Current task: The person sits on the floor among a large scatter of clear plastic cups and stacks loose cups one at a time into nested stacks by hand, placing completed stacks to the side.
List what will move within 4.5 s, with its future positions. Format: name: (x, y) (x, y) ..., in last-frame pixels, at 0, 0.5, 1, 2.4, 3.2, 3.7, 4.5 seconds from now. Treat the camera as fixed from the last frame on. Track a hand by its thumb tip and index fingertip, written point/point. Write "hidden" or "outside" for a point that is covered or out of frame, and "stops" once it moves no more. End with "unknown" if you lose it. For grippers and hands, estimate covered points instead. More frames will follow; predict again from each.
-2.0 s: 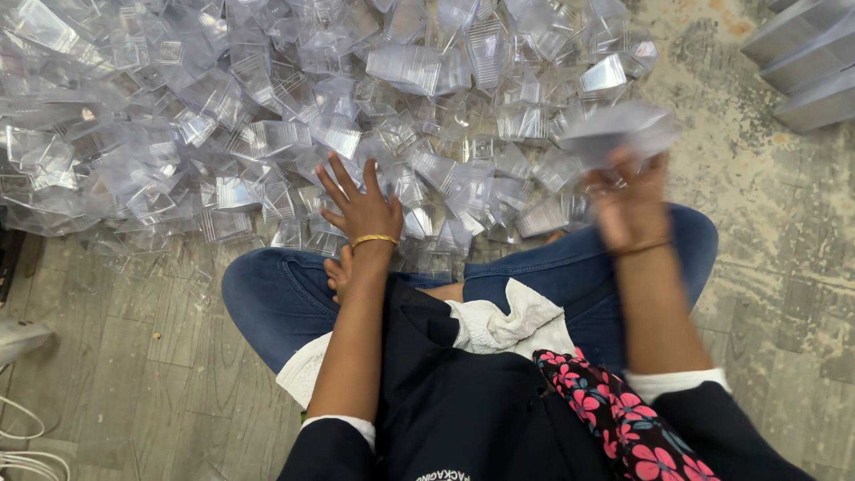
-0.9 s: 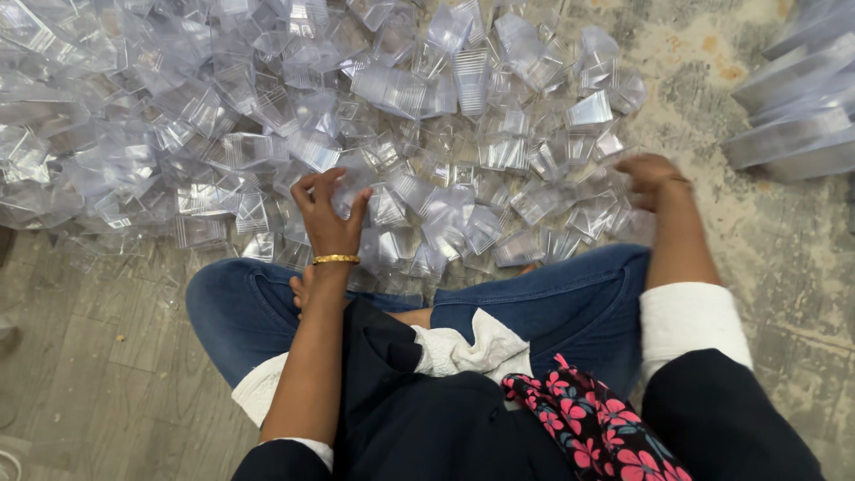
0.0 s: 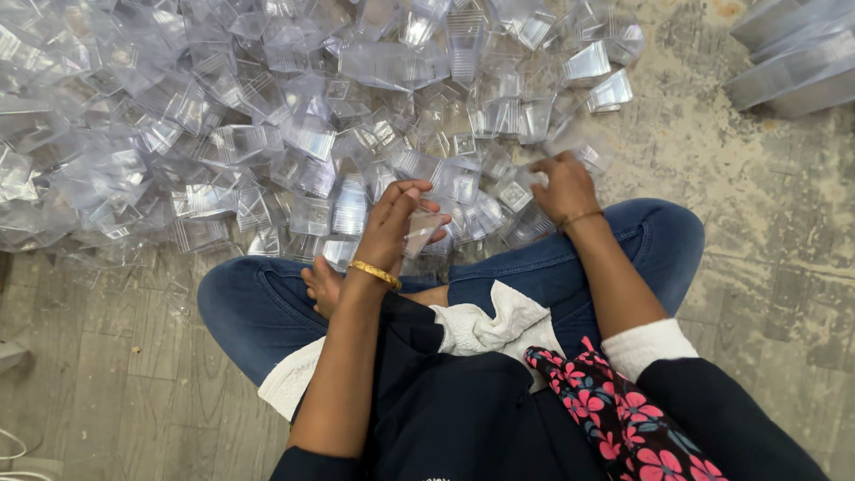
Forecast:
stack of clear plastic cups: (422, 231) (431, 232) (488, 255) (435, 243) (400, 249) (442, 244) (458, 268)
left hand: (413, 192)/(427, 188) (420, 192)/(434, 186) (498, 222)/(510, 212) (436, 203)/(444, 209) (396, 204)/(402, 216) (432, 211)/(443, 198) (453, 237)/(464, 218)
right hand: (533, 187)/(532, 170) (529, 172)/(528, 164) (509, 224)/(506, 216) (835, 304)/(839, 291) (510, 164)/(506, 157) (510, 192)/(507, 179) (483, 227)/(476, 219)

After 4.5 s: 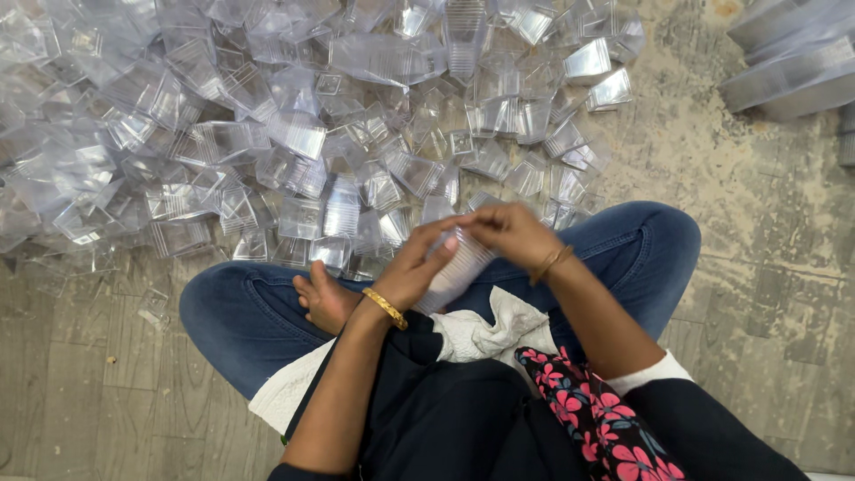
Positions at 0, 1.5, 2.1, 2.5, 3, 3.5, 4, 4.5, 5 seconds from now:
stack of clear plastic cups: (453, 270) (448, 250) (428, 246) (432, 255) (423, 244) (425, 243) (414, 242) (430, 252) (431, 246)
clear plastic cup: hidden hidden hidden hidden hidden hidden (573, 145) (515, 165) hidden
left hand: (450, 241)/(460, 220) (446, 200)/(444, 202) (425, 200)/(429, 194) (440, 212)/(439, 193) (416, 200)/(428, 194) (416, 197)/(429, 190) (406, 191)/(420, 184) (440, 215)/(444, 190) (424, 195)/(446, 181)
right hand: (478, 227)/(470, 218) (583, 120)/(581, 116) (522, 175)/(519, 165) (543, 155)/(535, 145) (469, 177)/(474, 137) (509, 186)/(501, 148) (581, 153)/(589, 143) (541, 174)/(533, 174) (518, 142)/(527, 110)

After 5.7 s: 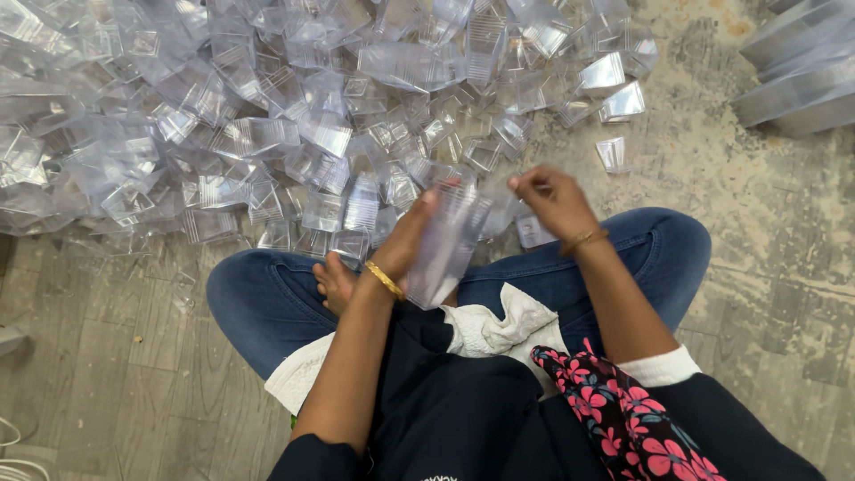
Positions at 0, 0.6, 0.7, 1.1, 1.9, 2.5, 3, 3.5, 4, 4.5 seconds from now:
stack of clear plastic cups: (445, 243) (520, 231) (670, 172) (744, 146) (767, 93) stops
stack of clear plastic cups: hidden hidden hidden hidden (407, 184) (464, 206) (446, 214) (472, 208) (443, 216) (448, 233)
clear plastic cup: hidden hidden hidden hidden hidden hidden hidden hidden (595, 141) (563, 162)
left hand: (432, 195)/(458, 183) (460, 192)/(472, 179) (433, 192)/(436, 176) (386, 184)/(375, 165) (392, 192)/(391, 163) (480, 221)/(470, 180) (444, 185)/(437, 186) (465, 172)/(469, 160) (437, 171)/(443, 182) (457, 195)/(459, 197)
right hand: (514, 180)/(521, 174) (533, 272)/(550, 208) (635, 213)/(674, 167) (722, 141)/(758, 131) (569, 138)/(575, 94) (544, 186)/(545, 174) (589, 143)/(590, 129) (514, 183)/(497, 180) (586, 153)/(601, 145) (564, 171)/(569, 165)

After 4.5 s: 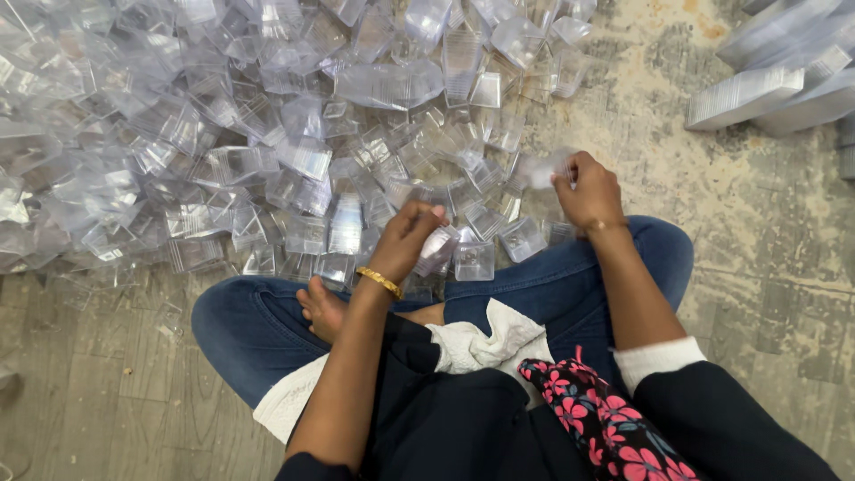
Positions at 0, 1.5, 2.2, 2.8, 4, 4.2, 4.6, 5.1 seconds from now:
stack of clear plastic cups: (434, 250) (450, 262) (453, 266) (423, 249) (425, 218) (415, 208) (409, 235) (664, 109)
clear plastic cup: (522, 239) (522, 239) (522, 239) (508, 227) hidden hidden hidden hidden
left hand: (441, 211)/(444, 212) (450, 228)/(454, 205) (465, 228)/(466, 193) (417, 200)/(435, 191) (396, 185)/(402, 154) (376, 185)/(378, 148) (393, 195)/(431, 179) (289, 234)/(265, 214)
right hand: (548, 181)/(553, 174) (482, 205)/(475, 199) (490, 207)/(480, 195) (515, 210)/(515, 201) (472, 253)/(455, 213) (444, 274)/(447, 216) (417, 312)/(435, 181) (701, 96)/(673, 94)

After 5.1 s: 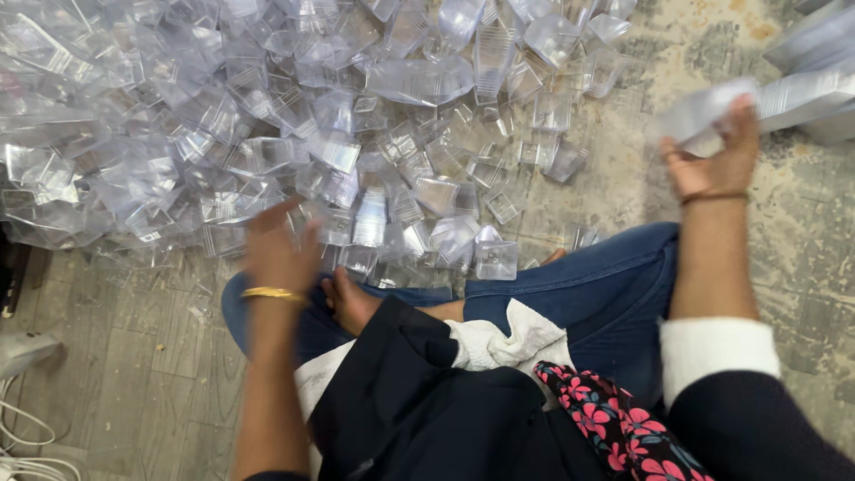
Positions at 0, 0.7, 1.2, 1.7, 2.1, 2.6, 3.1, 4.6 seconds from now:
stack of clear plastic cups: (704, 114) (780, 108) stops
stack of clear plastic cups: hidden hidden hidden (460, 240) (475, 240) (370, 206) (380, 173) (461, 244)
left hand: (315, 226)/(293, 206) (358, 198)/(311, 160) (395, 151)/(392, 120) (472, 260)/(475, 213) (492, 255)/(501, 210) (398, 203)/(376, 185) (394, 193)/(381, 178) (461, 237)/(471, 200)
right hand: (745, 101)/(714, 98) (621, 171)/(630, 159) (506, 212)/(514, 192) (489, 234)/(484, 226) (669, 249)/(660, 237) outside outside (492, 233)/(482, 217)

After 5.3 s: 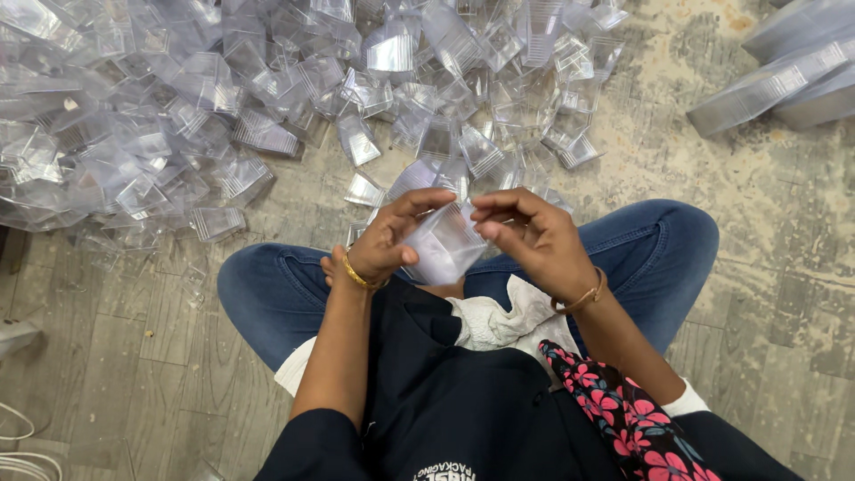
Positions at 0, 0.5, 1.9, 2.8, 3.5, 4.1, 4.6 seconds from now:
stack of clear plastic cups: (442, 243) (437, 230) (409, 234) (418, 259) (423, 246) (417, 249) (435, 227)
left hand: (412, 257)/(446, 194) (440, 203)/(453, 185) (399, 195)/(409, 202) (421, 222)/(420, 212) (415, 195)/(421, 182) (414, 207)/(415, 202) (413, 175)/(429, 156)
right hand: (488, 232)/(479, 201) (481, 233)/(468, 201) (498, 175)/(476, 159) (513, 173)/(509, 171) (504, 132)/(501, 133) (487, 149)/(486, 133) (493, 177)/(482, 160)

